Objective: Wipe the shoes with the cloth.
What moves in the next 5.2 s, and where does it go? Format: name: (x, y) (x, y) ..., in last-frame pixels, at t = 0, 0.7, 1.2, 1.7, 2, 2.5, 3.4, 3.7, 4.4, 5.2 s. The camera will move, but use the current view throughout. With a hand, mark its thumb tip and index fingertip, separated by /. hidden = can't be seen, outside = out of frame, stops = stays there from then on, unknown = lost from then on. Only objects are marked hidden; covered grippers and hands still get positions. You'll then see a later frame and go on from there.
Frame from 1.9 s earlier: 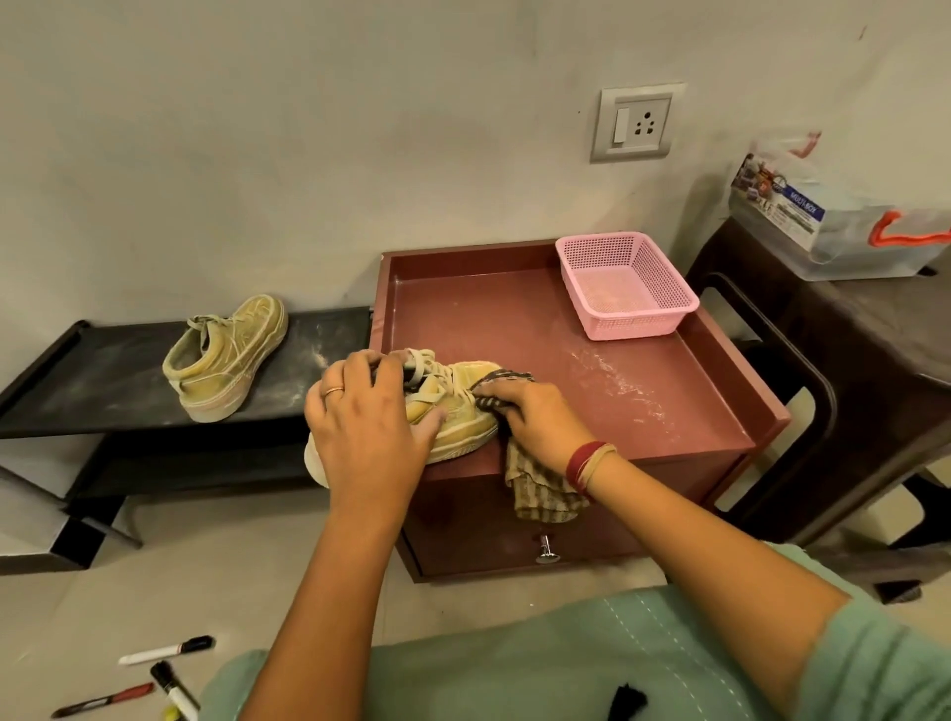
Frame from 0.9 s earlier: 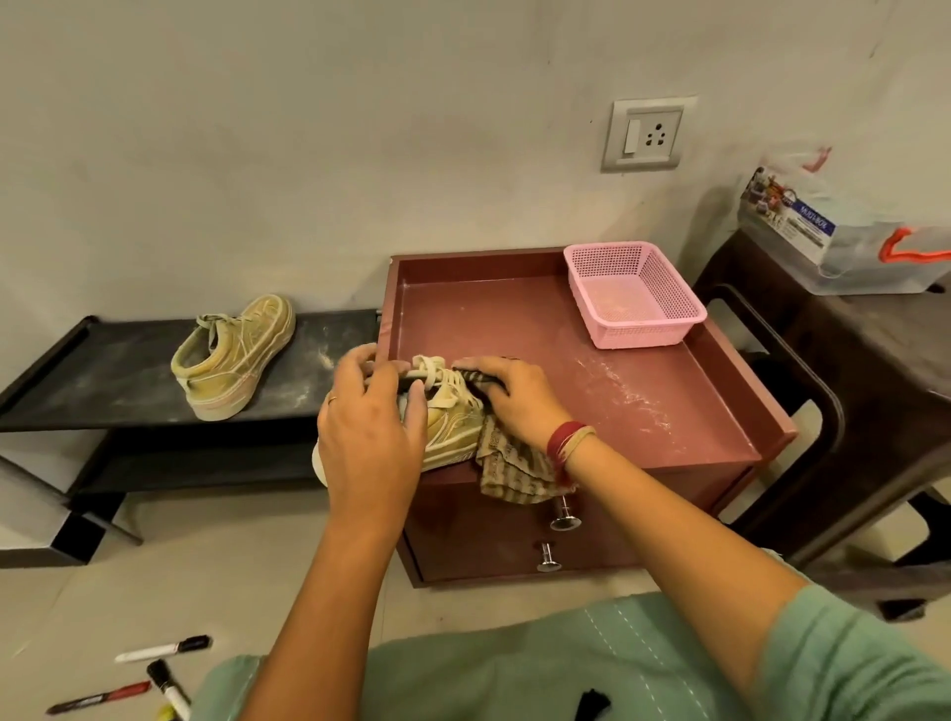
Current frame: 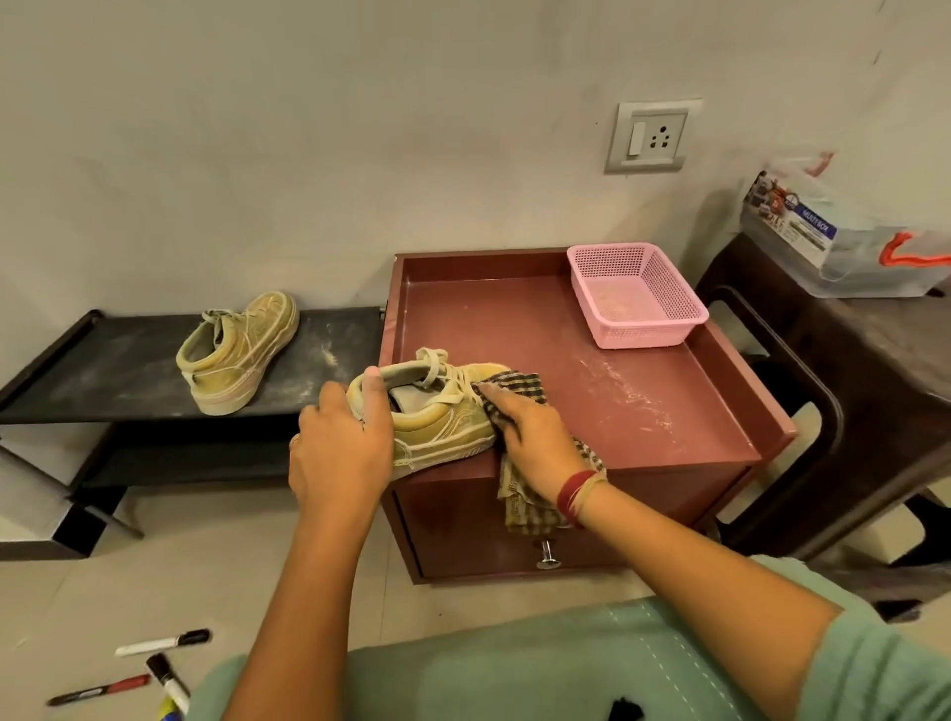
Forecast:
yellow sneaker: (428, 416) (428, 411) (426, 372) (470, 344) (483, 342) (478, 345) (398, 384) (388, 382) (400, 384) (400, 405)
checked cloth: (526, 461) (516, 446) (549, 402) (568, 337) (566, 390) (560, 383) (482, 416) (477, 420) (497, 426) (490, 437)
left hand: (368, 368)/(348, 392) (385, 375)/(352, 396) (443, 383)/(341, 319) (501, 346)/(420, 277) (526, 369)/(454, 272) (513, 375)/(444, 283) (437, 401)/(351, 349) (432, 376)/(344, 331) (436, 382)/(335, 322) (411, 421)/(327, 337)
right hand: (508, 417)/(483, 385) (523, 395)/(503, 366) (561, 336)/(544, 308) (573, 277)/(550, 254) (519, 314)/(496, 289) (520, 309)/(494, 288) (448, 352)/(423, 336) (450, 360)/(425, 344) (463, 372)/(444, 345) (449, 377)/(442, 357)

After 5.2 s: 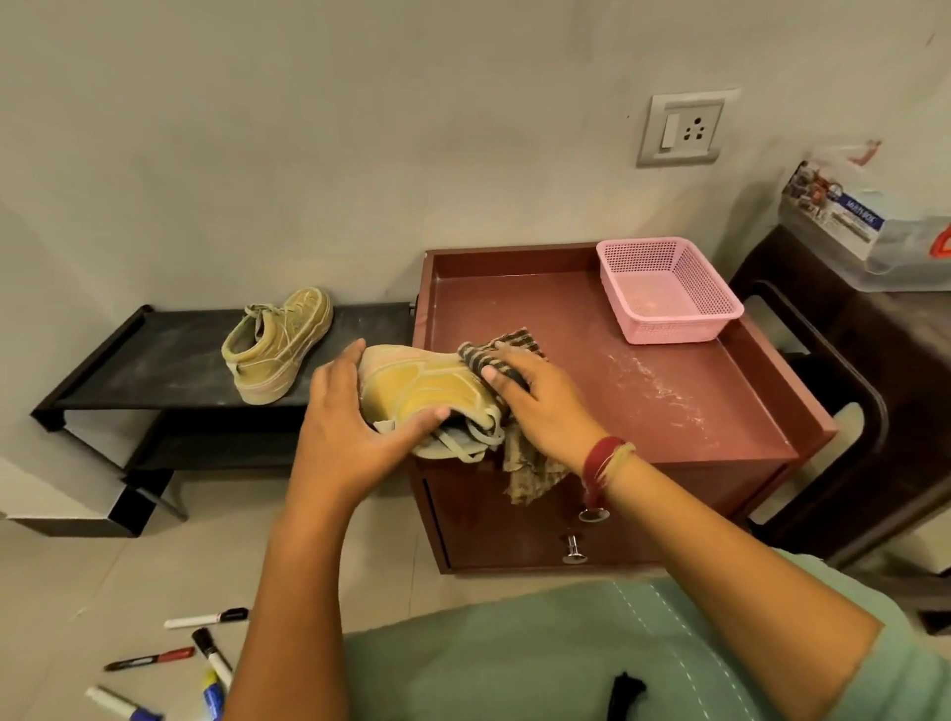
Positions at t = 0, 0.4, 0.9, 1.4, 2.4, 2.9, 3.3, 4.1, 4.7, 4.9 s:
yellow sneaker: (434, 394) (435, 393) (442, 393) (443, 395) (454, 401) (453, 397) (457, 388) (472, 388) (469, 389) (464, 395)
checked cloth: (520, 428) (513, 427) (515, 420) (509, 423) (524, 437) (537, 442) (536, 430) (562, 421) (547, 424) (541, 430)
left hand: (446, 410)/(365, 329) (453, 401)/(369, 328) (440, 386)/(382, 342) (461, 401)/(414, 356) (491, 424)/(432, 378) (481, 426)/(440, 377) (464, 399)/(458, 372) (497, 404)/(481, 369) (501, 431)/(476, 397) (509, 437)/(481, 407)
right hand: (481, 368)/(473, 349) (473, 379)/(462, 352) (483, 392)/(471, 360) (479, 393)/(466, 364) (478, 356)/(467, 356) (528, 354)/(520, 350) (507, 369)/(503, 344) (567, 336)/(554, 331) (527, 359)/(523, 337) (498, 376)/(487, 357)

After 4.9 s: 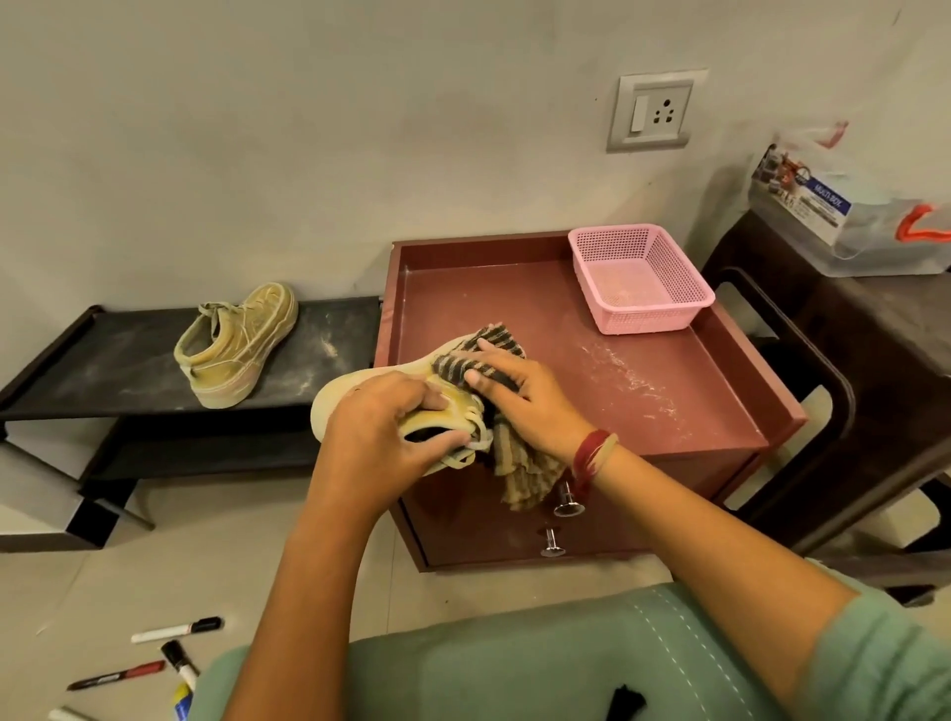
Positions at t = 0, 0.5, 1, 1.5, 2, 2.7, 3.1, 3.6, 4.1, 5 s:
checked cloth: (510, 428) (505, 426) (521, 424) (532, 438) (517, 423) (528, 437) (540, 447) (548, 447) (540, 434) (566, 426)
left hand: (473, 438)/(443, 407) (473, 444)/(446, 415) (456, 394)/(438, 394) (443, 376)/(432, 374) (458, 397)/(423, 358) (418, 373)/(411, 341) (406, 366)/(403, 332) (408, 363)/(399, 330) (402, 410)/(408, 366) (401, 437)/(394, 323)
right hand: (463, 373)/(453, 353) (454, 377)/(444, 358) (484, 370)/(475, 342) (515, 361)/(514, 336) (485, 347)/(474, 327) (485, 386)/(474, 360) (504, 390)/(493, 369) (531, 390)/(521, 371) (515, 357)/(505, 356) (525, 361)/(507, 341)

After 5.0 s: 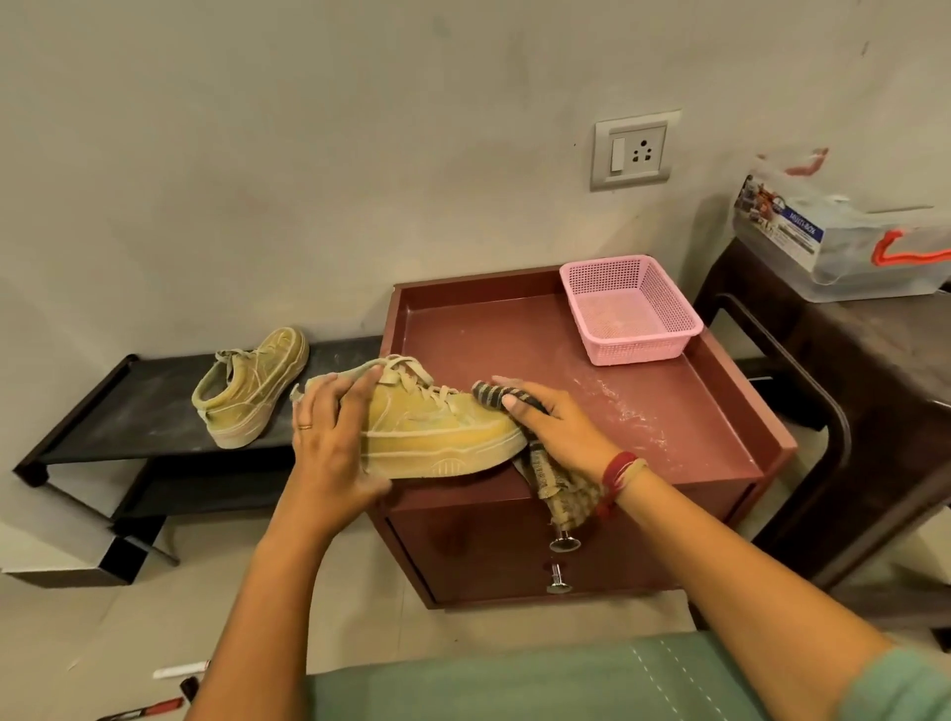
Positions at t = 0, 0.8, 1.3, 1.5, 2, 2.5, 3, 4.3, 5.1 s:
yellow sneaker: (410, 425) (413, 430) (413, 436) (414, 435) (415, 435) (415, 446) (403, 405) (438, 384) (381, 408)
checked cloth: (547, 461) (529, 474) (534, 466) (534, 477) (544, 459) (542, 439) (541, 416) (518, 400) (495, 379)
left hand: (387, 475)/(376, 368) (411, 486)/(404, 375) (427, 492)/(410, 382) (429, 489)/(410, 381) (434, 481)/(407, 384) (381, 412)/(290, 406) (405, 395)/(320, 327) (483, 421)/(398, 308) (392, 446)/(322, 338)
right hand: (504, 398)/(488, 379) (486, 421)/(474, 405) (519, 409)/(510, 392) (493, 439)/(474, 410) (551, 406)/(539, 394) (536, 375)/(528, 370) (559, 354)/(547, 341) (476, 322)/(455, 299) (512, 313)/(496, 314)

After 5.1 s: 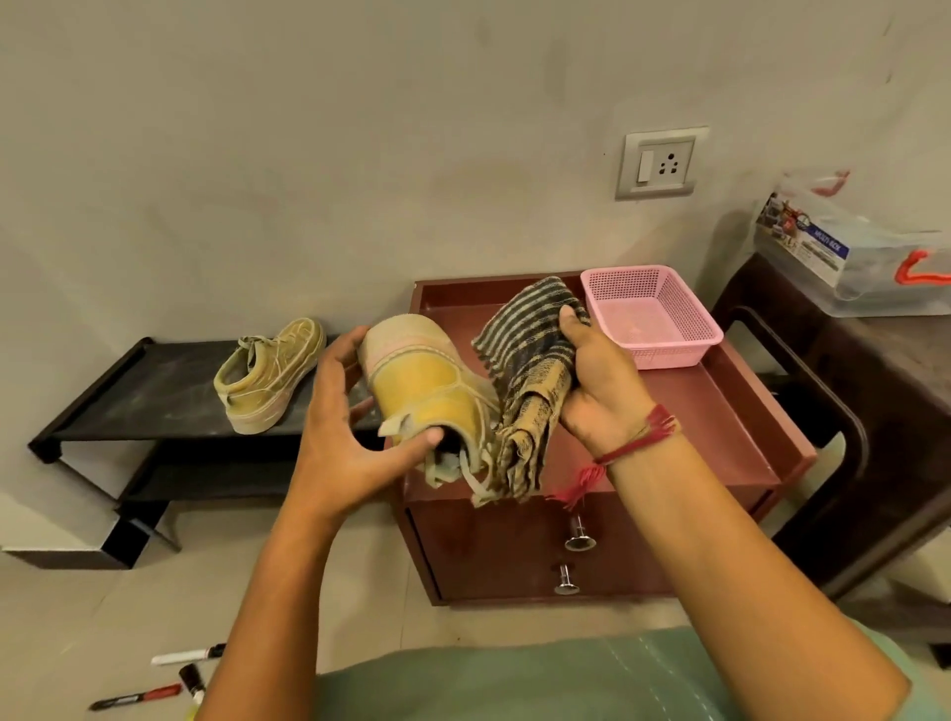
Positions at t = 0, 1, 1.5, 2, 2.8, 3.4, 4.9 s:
yellow sneaker: (428, 394) (425, 392) (411, 408) (429, 410) (408, 423) (402, 442) (414, 445)
checked cloth: (529, 375) (485, 412) (478, 430) (500, 429) (490, 440) (483, 458) (490, 441)
left hand: (440, 431)/(373, 323) (475, 421)/(396, 317) (459, 437)/(368, 343) (473, 445)/(387, 354) (431, 459)/(353, 378) (435, 484)/(366, 359) (437, 495)/(402, 391)
right hand: (551, 310)/(533, 311) (449, 357)/(429, 322) (433, 370)/(413, 333) (463, 366)/(444, 339) (452, 384)/(435, 373) (440, 400)/(429, 378) (451, 406)/(437, 382)

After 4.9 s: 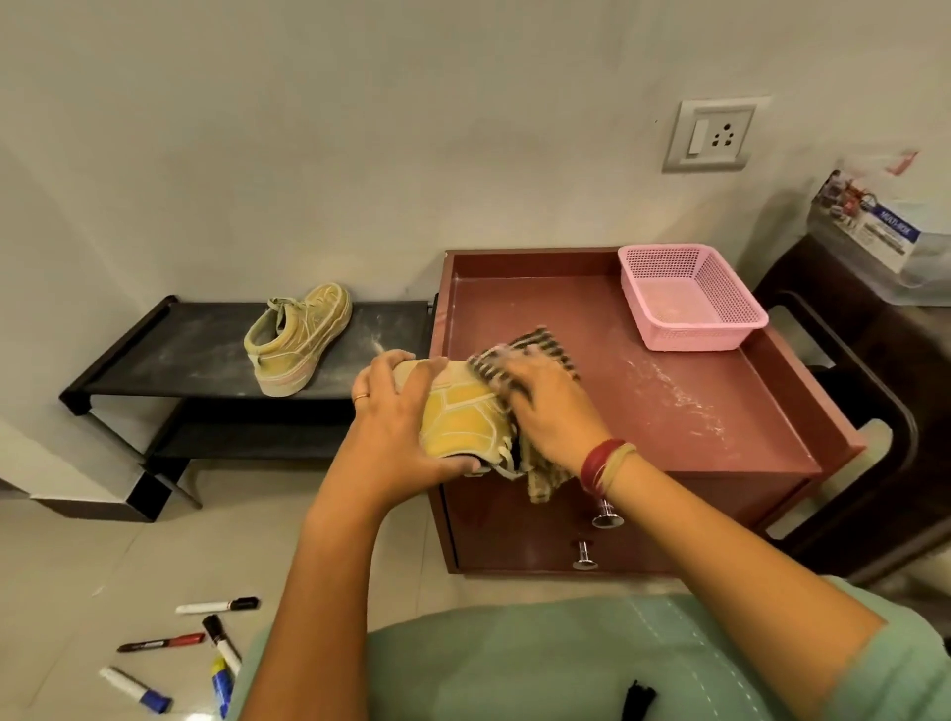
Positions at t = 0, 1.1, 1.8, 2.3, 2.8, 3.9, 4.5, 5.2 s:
yellow sneaker: (458, 413) (458, 398) (461, 393) (459, 393) (462, 383) (463, 384) (467, 383) (491, 376)
checked cloth: (532, 413) (561, 425) (560, 420) (565, 421) (574, 435) (570, 440) (566, 433) (527, 364)
left hand: (480, 464)/(447, 358) (447, 429)/(439, 342) (528, 442)/(487, 343) (513, 426)/(492, 344) (513, 418)/(492, 339) (511, 423)/(491, 340) (476, 445)/(441, 333) (528, 390)/(451, 236)
right hand: (495, 377)/(479, 351) (538, 359)/(530, 333) (521, 375)/(507, 351) (533, 377)/(522, 349) (555, 377)/(548, 347) (564, 379)/(567, 347) (554, 370)/(556, 341) (471, 348)/(455, 295)

